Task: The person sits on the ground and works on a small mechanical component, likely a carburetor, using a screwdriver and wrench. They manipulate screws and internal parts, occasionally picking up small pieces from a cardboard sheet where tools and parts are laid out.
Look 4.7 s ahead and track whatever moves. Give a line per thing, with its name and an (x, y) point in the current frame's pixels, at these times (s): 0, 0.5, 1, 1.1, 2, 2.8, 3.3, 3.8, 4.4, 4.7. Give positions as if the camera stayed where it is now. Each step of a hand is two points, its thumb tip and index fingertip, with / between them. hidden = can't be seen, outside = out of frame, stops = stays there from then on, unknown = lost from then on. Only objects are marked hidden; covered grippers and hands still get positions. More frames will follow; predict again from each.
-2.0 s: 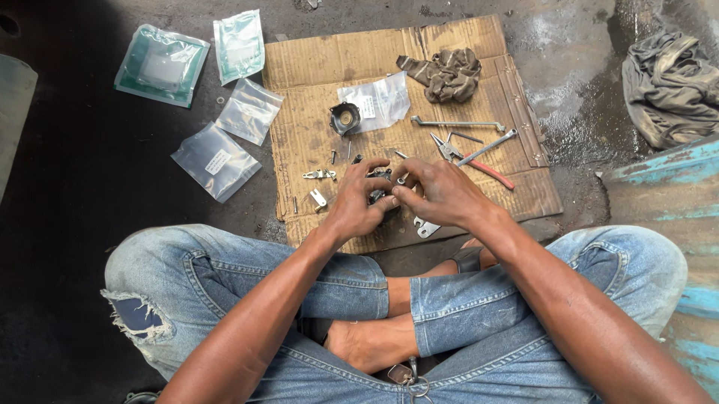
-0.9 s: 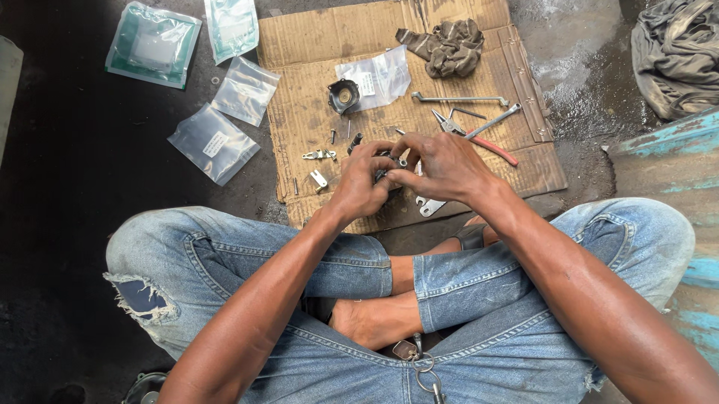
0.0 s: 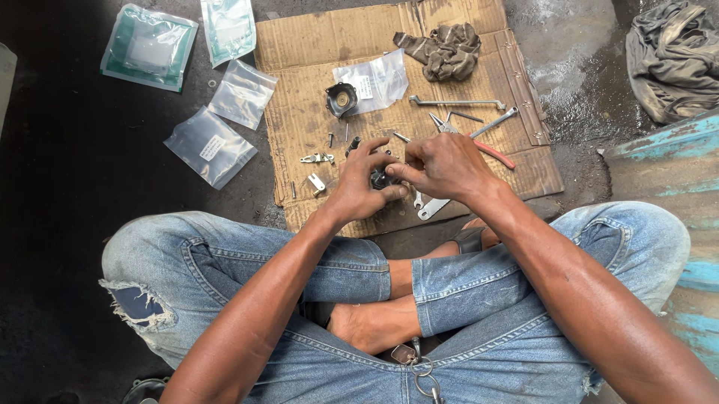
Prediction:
black round mechanical component: (382, 177) (382, 175) (383, 173) (383, 171) (385, 176) (386, 174) (383, 194) stops
left hand: (398, 194)/(394, 170) (401, 191)/(397, 176) (400, 191)/(395, 176) (401, 188)/(395, 178) (399, 198)/(381, 162) (400, 197)/(388, 151) (403, 154)/(405, 146) stops
right hand: (393, 174)/(418, 169) (387, 167)/(414, 173) (389, 172)/(418, 176) (394, 175)/(412, 174) (402, 151)/(415, 152) (397, 144)/(412, 147) (400, 139)/(409, 136) (396, 141)/(417, 142) (400, 144)/(409, 135) (399, 139)/(417, 136)

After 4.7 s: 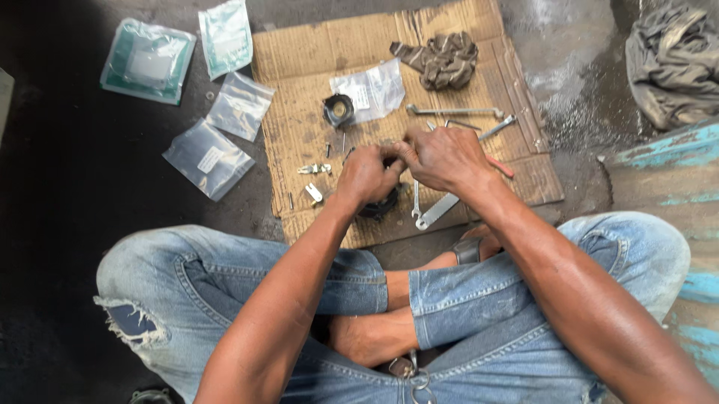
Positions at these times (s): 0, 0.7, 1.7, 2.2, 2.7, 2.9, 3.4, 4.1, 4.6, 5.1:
left hand: (403, 163)/(402, 153) (409, 164)/(404, 155) (412, 167)/(409, 158) (409, 163)/(413, 155) (406, 169)/(405, 159) (404, 170)/(406, 158) (401, 172)/(395, 167) stops
right hand: (397, 147)/(415, 144) (403, 150)/(427, 157) (403, 148)/(428, 160) (401, 149)/(426, 146) (402, 146)/(422, 152) (403, 152)/(428, 153) (397, 155)/(417, 146) (391, 153)/(415, 155) (394, 155)/(413, 160) (398, 167)/(412, 159)

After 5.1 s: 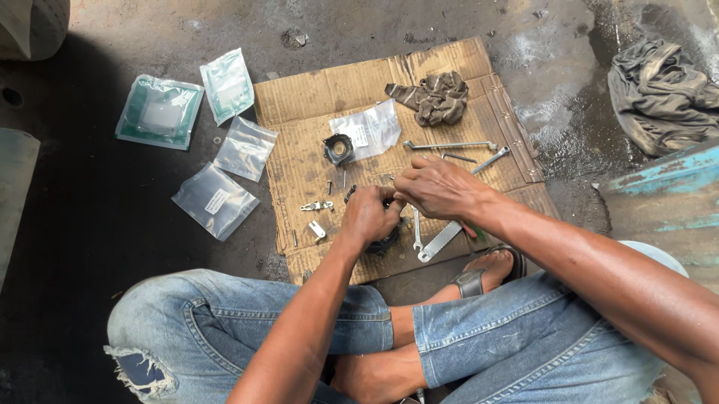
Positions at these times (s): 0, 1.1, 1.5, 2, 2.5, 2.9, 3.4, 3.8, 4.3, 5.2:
long silver ring wrench: (451, 146) (447, 160) (452, 162) (423, 156) (454, 231) (452, 164) (443, 164) (449, 176) (409, 143) (442, 151)
small dark threaded stud: (393, 200) (397, 191) (397, 189) (399, 189) (400, 195) (400, 189) stops
right hand: (398, 200)/(412, 191) (425, 150)/(420, 141) (419, 163)/(423, 167) (401, 183)/(404, 175) (409, 180)/(406, 201) (412, 166)/(414, 168) (407, 187)/(421, 179) (406, 158)/(416, 170) (411, 190)/(412, 182) (415, 183)/(417, 176)

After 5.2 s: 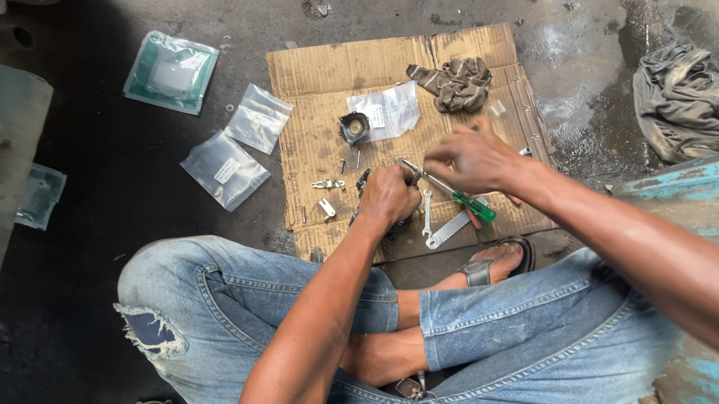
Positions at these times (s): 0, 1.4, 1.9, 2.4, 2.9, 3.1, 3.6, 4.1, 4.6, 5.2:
black round mechanical component: (397, 227) (397, 227) (397, 227) (397, 227) (397, 227) (397, 227) (397, 227) (388, 212) stops
long silver ring wrench: (460, 139) (469, 163) (471, 169) (432, 140) (447, 146) (457, 155) (478, 194) (476, 169) (438, 154) (449, 194)
small dark threaded stud: (412, 176) (416, 183) (414, 182) (415, 184) (415, 187) (413, 186) (418, 188) (414, 173) (394, 197) (387, 195)
left hand: (407, 189)/(408, 187) (410, 194)/(412, 188) (408, 192)/(410, 183) (408, 196)/(407, 193) (416, 194)/(408, 193) (415, 193)/(409, 191) (415, 191)/(411, 185) (387, 243)/(379, 182) (388, 223)/(390, 186) (396, 206)/(391, 191)
right hand: (428, 169)/(429, 163) (421, 182)/(430, 169) (436, 152)/(442, 164) (425, 182)/(432, 168) (421, 187)/(427, 167) (420, 183)/(427, 167) (416, 172)/(433, 177) (422, 165)/(420, 157) (402, 200)/(393, 186) (387, 195)/(383, 183)

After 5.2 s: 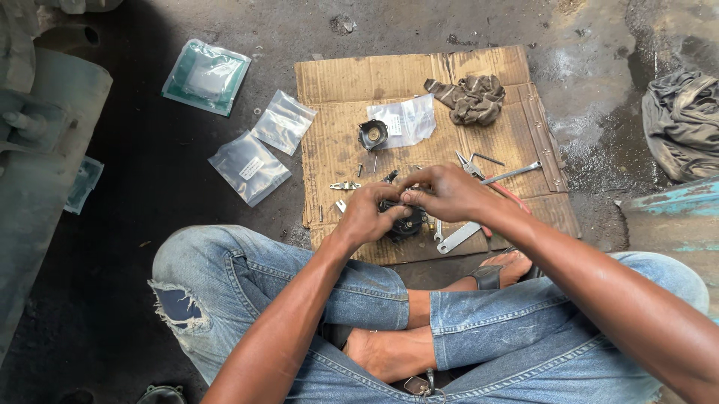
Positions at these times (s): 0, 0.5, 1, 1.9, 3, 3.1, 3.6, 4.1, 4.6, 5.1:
long silver ring wrench: (461, 202) (476, 183) (474, 186) (477, 183) (473, 182) (470, 176) (476, 175) (474, 182) (429, 152) (432, 160)
right hand: (401, 200)/(397, 189) (400, 199)/(415, 191) (397, 200)/(414, 189) (402, 198)/(427, 197) (407, 199)/(419, 190) (405, 197)/(425, 195) (404, 201)/(421, 190) (404, 192)/(421, 181) (391, 210)/(385, 190) (399, 216)/(406, 193)

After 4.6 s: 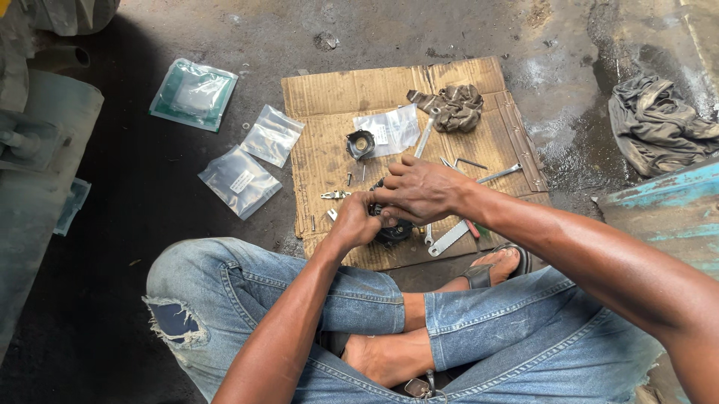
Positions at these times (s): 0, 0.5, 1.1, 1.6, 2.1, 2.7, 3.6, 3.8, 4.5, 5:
long silver ring wrench: (416, 159) (418, 166) (423, 165) (450, 210) (453, 211) (423, 178) (452, 229) (452, 225) (403, 175) (427, 185)
left hand: (393, 220)/(393, 208) (396, 222)/(388, 215) (400, 231)/(388, 214) (407, 245)/(391, 207) (401, 236)/(387, 207) (399, 233)/(391, 204) (406, 239)/(392, 200) (407, 241)/(390, 197) (393, 236)/(382, 221) (399, 237)/(391, 206)
right hand: (382, 217)/(374, 198) (389, 222)/(395, 200) (396, 208)/(396, 196) (393, 200)/(398, 193) (400, 194)/(410, 203) (395, 212)/(389, 203) (387, 199)/(403, 209) (395, 193)/(406, 206) (397, 209)/(382, 207) (392, 211)/(387, 204)

